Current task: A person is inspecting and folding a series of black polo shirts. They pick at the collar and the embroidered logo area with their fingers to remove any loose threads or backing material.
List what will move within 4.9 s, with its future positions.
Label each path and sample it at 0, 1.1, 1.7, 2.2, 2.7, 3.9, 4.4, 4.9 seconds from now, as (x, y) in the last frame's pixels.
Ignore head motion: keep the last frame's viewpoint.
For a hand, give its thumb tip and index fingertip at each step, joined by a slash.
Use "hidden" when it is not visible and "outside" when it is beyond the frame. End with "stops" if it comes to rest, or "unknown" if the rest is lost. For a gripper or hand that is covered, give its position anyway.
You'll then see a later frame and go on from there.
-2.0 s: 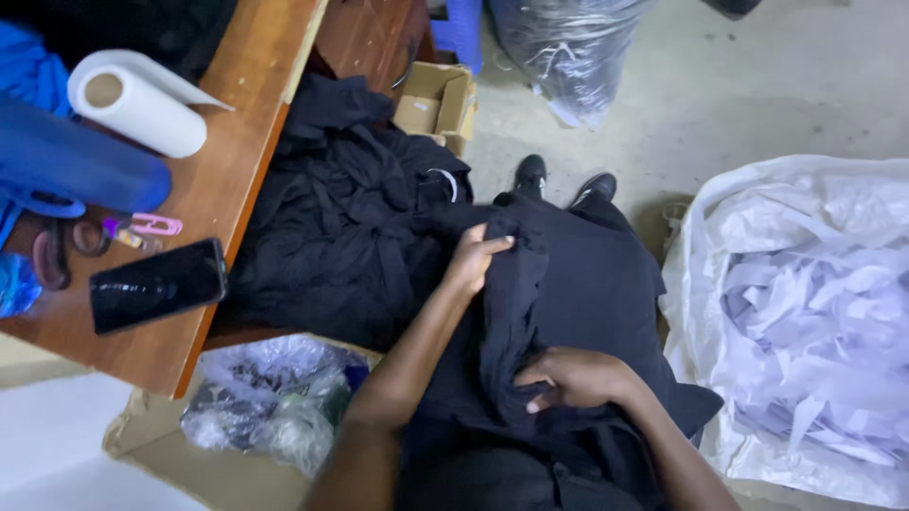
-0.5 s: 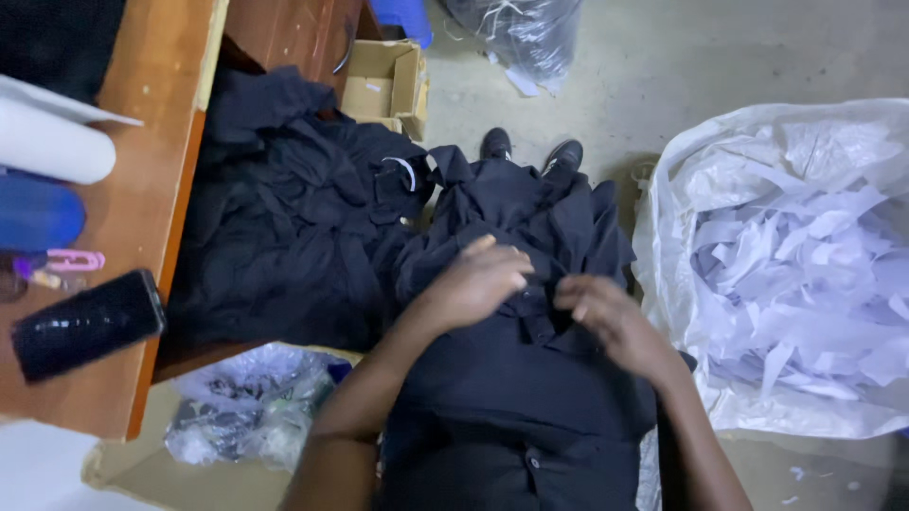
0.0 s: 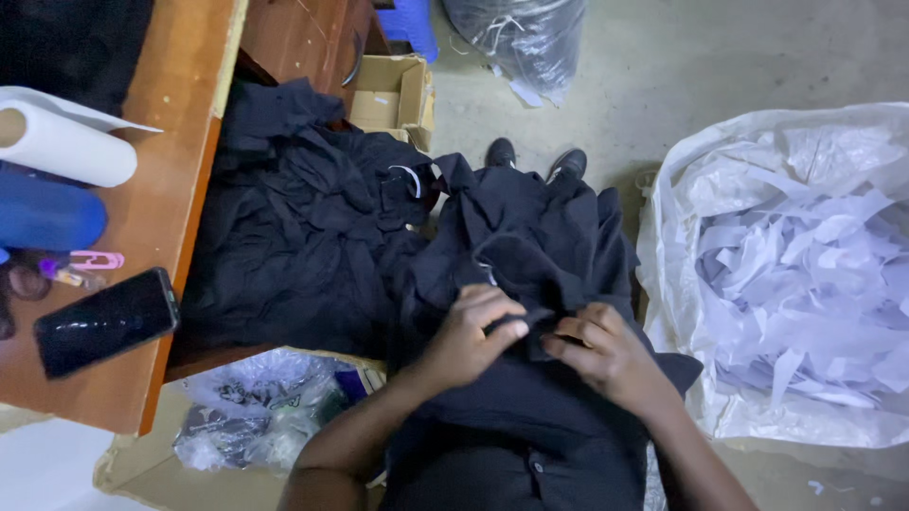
black polo shirt: (518, 270) (512, 273) (511, 274) (505, 275) (506, 272) (495, 279) (515, 287) (518, 264)
left hand: (528, 334)/(530, 326) (528, 343)/(516, 348) (529, 348)/(519, 348) (506, 344)/(496, 350) (471, 343)/(474, 311) (310, 326)/(306, 307) (396, 335)/(385, 319) (361, 286)/(364, 293)
right hand: (565, 369)/(546, 353) (537, 343)/(548, 335) (534, 357)/(540, 343) (533, 328)/(522, 339) (500, 359)/(519, 373) (554, 415)/(550, 409) (515, 398)/(526, 389) (669, 351)/(651, 346)

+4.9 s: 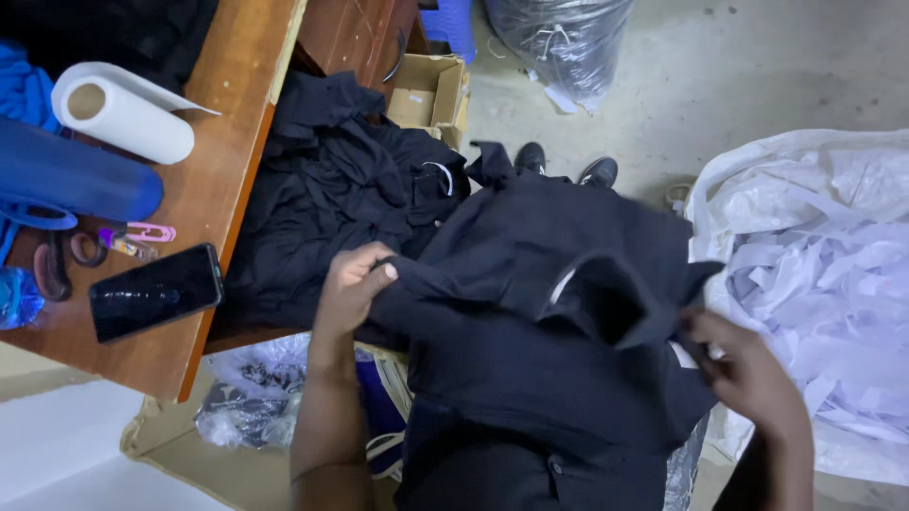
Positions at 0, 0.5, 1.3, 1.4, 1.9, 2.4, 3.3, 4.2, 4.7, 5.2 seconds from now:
black polo shirt: (554, 263) (556, 270) (552, 253) (556, 250) (568, 210) (660, 47) (555, 322) (554, 316) (552, 316) (646, 180)
black polo shirt: hidden hidden (577, 360) (577, 360) (577, 360) (577, 360) hidden hidden hidden (655, 129)
left hand: (399, 272)/(400, 280) (440, 328)/(435, 323) (321, 289)/(330, 273) (326, 287)/(333, 271) (384, 149)/(396, 141) (381, 83)/(403, 72) (431, 355)/(446, 351) (435, 403)/(446, 399) (427, 370)/(442, 367) (429, 123)/(449, 114)
right hand: (701, 362)/(684, 356) (638, 389)/(623, 368) (684, 358)/(676, 351) (712, 351)/(710, 346) (766, 197)/(763, 197) outside (674, 429)/(675, 431) (623, 483)/(632, 450) (675, 424)/(666, 403) (888, 201)/(885, 179)

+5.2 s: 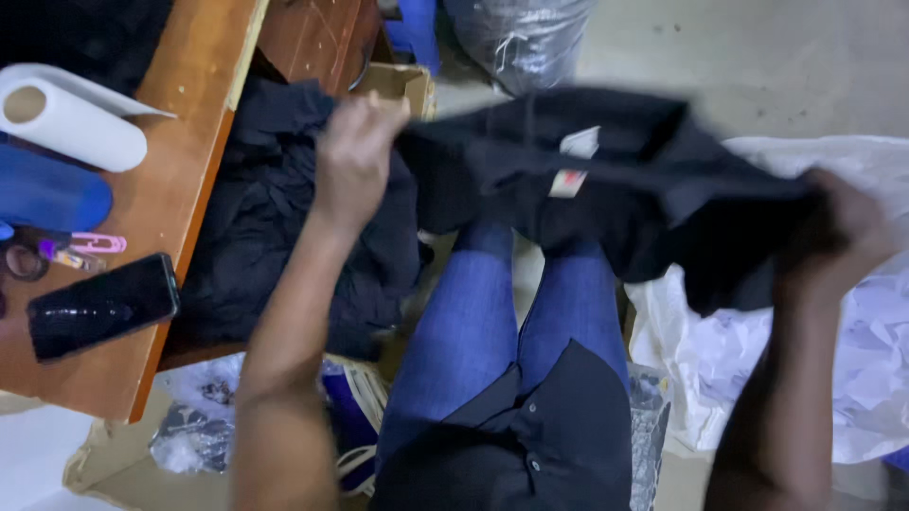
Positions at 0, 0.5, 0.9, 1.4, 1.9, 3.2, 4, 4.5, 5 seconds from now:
black polo shirt: (596, 185) (625, 124) (526, 304) (468, 333) (468, 333) (468, 333) (468, 333) (468, 333) hidden
black polo shirt: (596, 135) (637, 78) hidden hidden hidden hidden hidden hidden hidden
black polo shirt: hidden hidden hidden hidden hidden (525, 274) (540, 261) (529, 282) (527, 281)
left hand: (393, 134)/(412, 125) (391, 79)/(414, 66) (397, 374)/(389, 381) (380, 414)/(382, 424) (419, 314)/(429, 320) (401, 276)/(425, 248) (493, 289)/(515, 258) (481, 313)/(470, 289) (495, 350)/(496, 339)

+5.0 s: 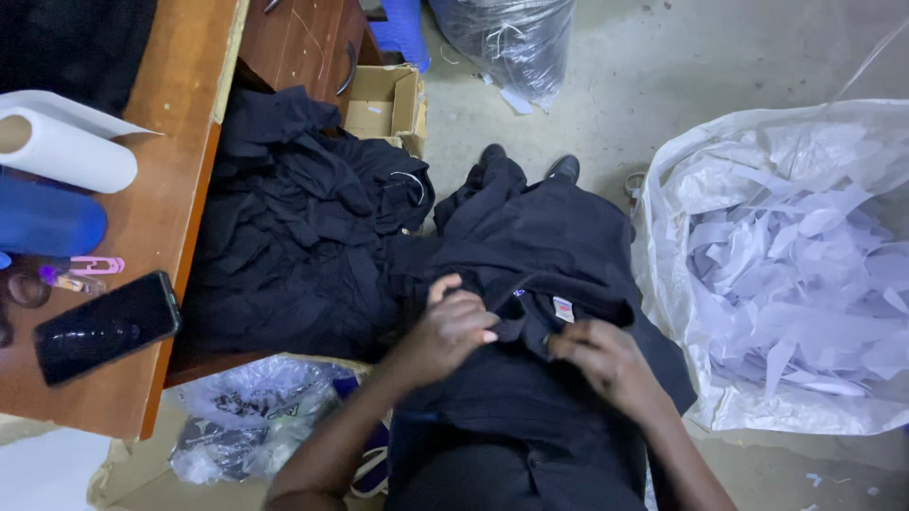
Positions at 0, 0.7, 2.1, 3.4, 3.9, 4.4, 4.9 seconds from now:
left hand: (497, 341)/(498, 330) (512, 334)/(515, 347) (530, 355)/(517, 352) (529, 352)/(521, 355) (525, 353)/(518, 360) (507, 388)/(503, 385) (469, 331)/(476, 329)
right hand: (567, 364)/(551, 357) (529, 356)/(516, 346) (533, 343)/(536, 326) (530, 350)/(530, 339) (524, 357)/(529, 343) (560, 364)/(554, 375) (531, 374)/(531, 364)

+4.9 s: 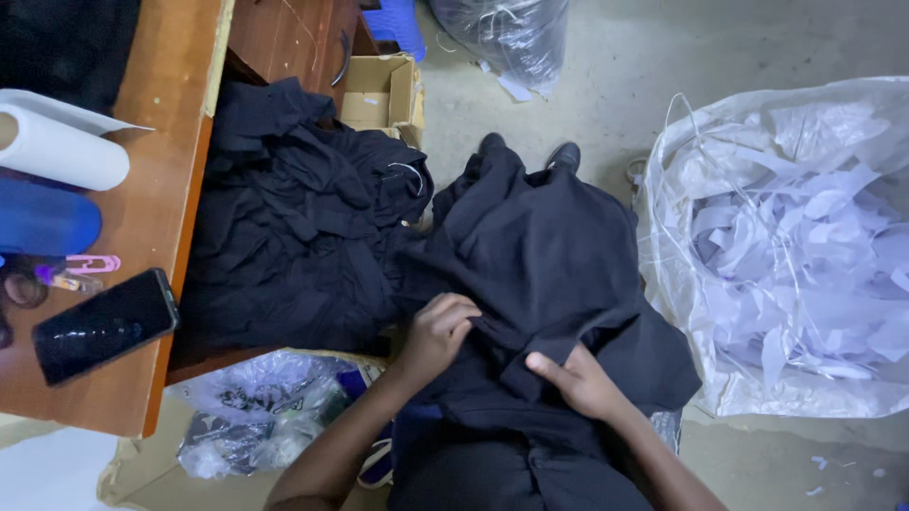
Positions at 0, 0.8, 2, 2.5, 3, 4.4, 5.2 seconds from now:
black polo shirt: (533, 270) (505, 283) (507, 240) (542, 219) (592, 76) (530, 298) (538, 293)
left hand: (470, 323)/(476, 321) (336, 353)/(347, 345) (322, 247)/(336, 240) (353, 172)/(362, 178) (297, 92)/(321, 85) (460, 353)/(472, 343) (439, 248)/(443, 235)
right hand: (534, 364)/(534, 354) (555, 351)/(553, 327) (670, 259)/(652, 250) (721, 170)/(704, 151) unknown

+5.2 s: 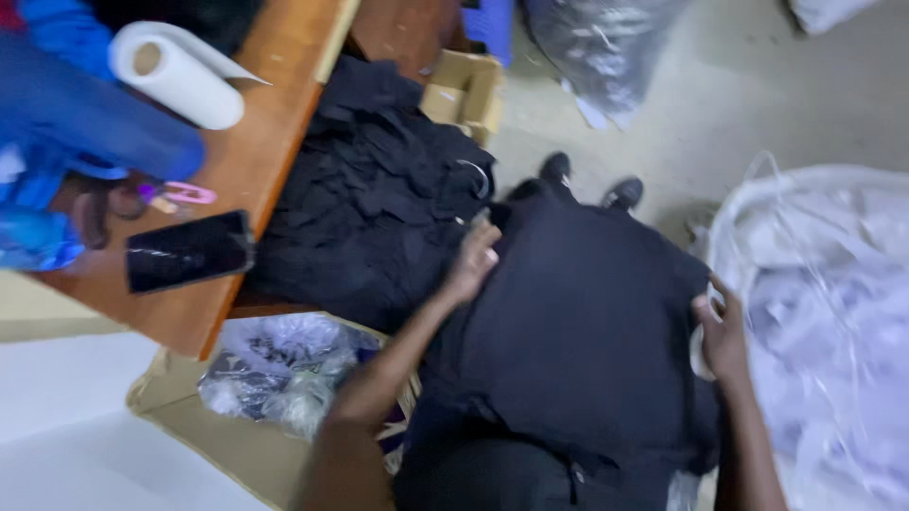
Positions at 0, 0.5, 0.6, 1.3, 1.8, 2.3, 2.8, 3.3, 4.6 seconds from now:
black polo shirt: (582, 319) (564, 316) (564, 316) (564, 316) (564, 316) (564, 316) hidden hidden hidden
black polo shirt: hidden (391, 240) (400, 249) (535, 248) (618, 244) (640, 256) (599, 275) (573, 281) (568, 278)
left hand: (500, 251)/(504, 240) (430, 243)/(412, 247) (435, 252)/(403, 243) (628, 366)/(640, 357) (516, 240)/(516, 236) (537, 227)/(543, 193) (589, 300)/(575, 308) (532, 301)/(526, 296) (556, 358)/(555, 353)
right hand: (700, 305)/(704, 289) (685, 304)/(690, 316) (691, 312)/(696, 302) (613, 262)/(622, 272) (782, 267)/(753, 259) (774, 294)/(755, 285) (606, 345)/(583, 350) (550, 329)/(570, 335) (589, 358)/(579, 353)

